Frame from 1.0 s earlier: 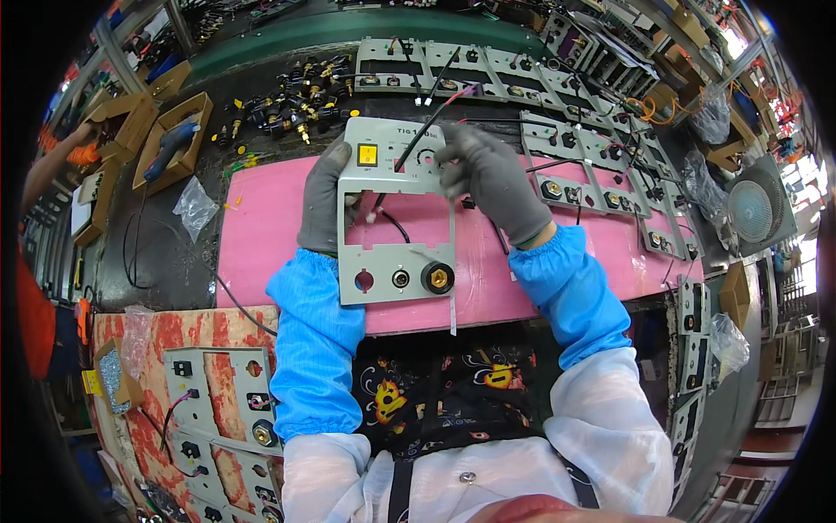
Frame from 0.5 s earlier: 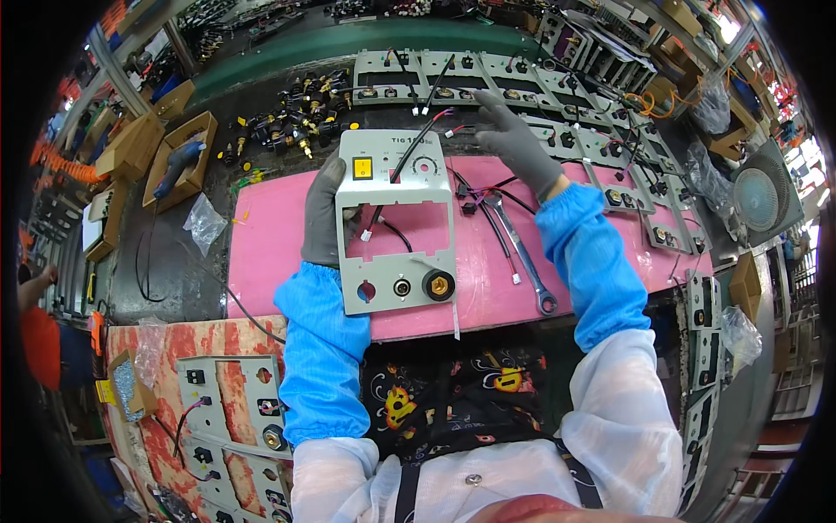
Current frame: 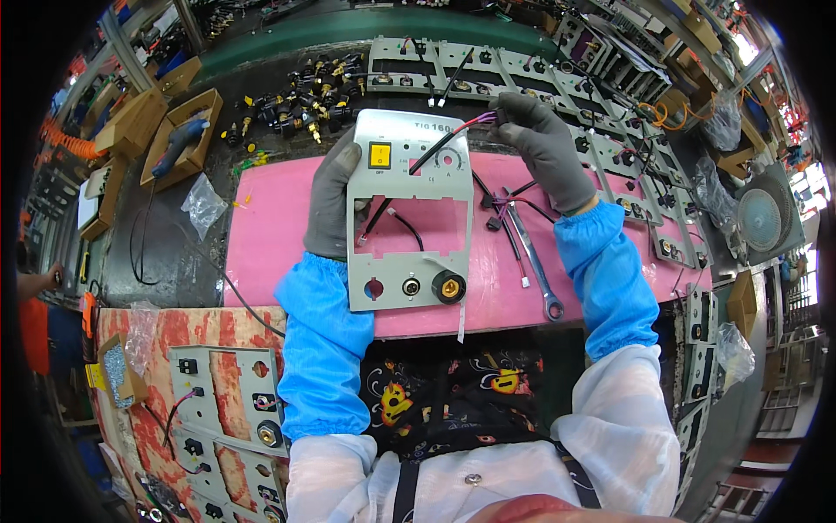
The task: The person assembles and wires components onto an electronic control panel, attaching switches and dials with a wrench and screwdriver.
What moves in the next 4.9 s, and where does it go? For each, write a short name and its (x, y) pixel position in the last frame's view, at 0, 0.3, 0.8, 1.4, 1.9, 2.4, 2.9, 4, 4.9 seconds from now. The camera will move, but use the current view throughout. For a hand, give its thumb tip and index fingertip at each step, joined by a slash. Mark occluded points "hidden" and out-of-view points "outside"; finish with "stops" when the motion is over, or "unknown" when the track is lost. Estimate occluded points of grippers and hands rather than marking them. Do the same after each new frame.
small black switch with wire lead: (455, 133) (460, 137) (461, 147) (426, 163) (424, 168) (424, 166) (423, 164) hidden hidden
left hand: (355, 141)/(380, 124) (356, 143)/(383, 124) (359, 143)/(383, 121) (364, 144)/(385, 121) (369, 152)/(392, 122) (369, 154)/(384, 127) (375, 149)/(385, 135) (375, 148)/(385, 130) (369, 154)/(374, 131)
right hand: (507, 128)/(500, 101) (505, 144)/(497, 117) (494, 157)/(484, 121) (436, 176)/(421, 152) (439, 177)/(426, 157) (427, 170)/(418, 134) (431, 172)/(433, 153) (438, 172)/(423, 147) (424, 166)/(409, 131)

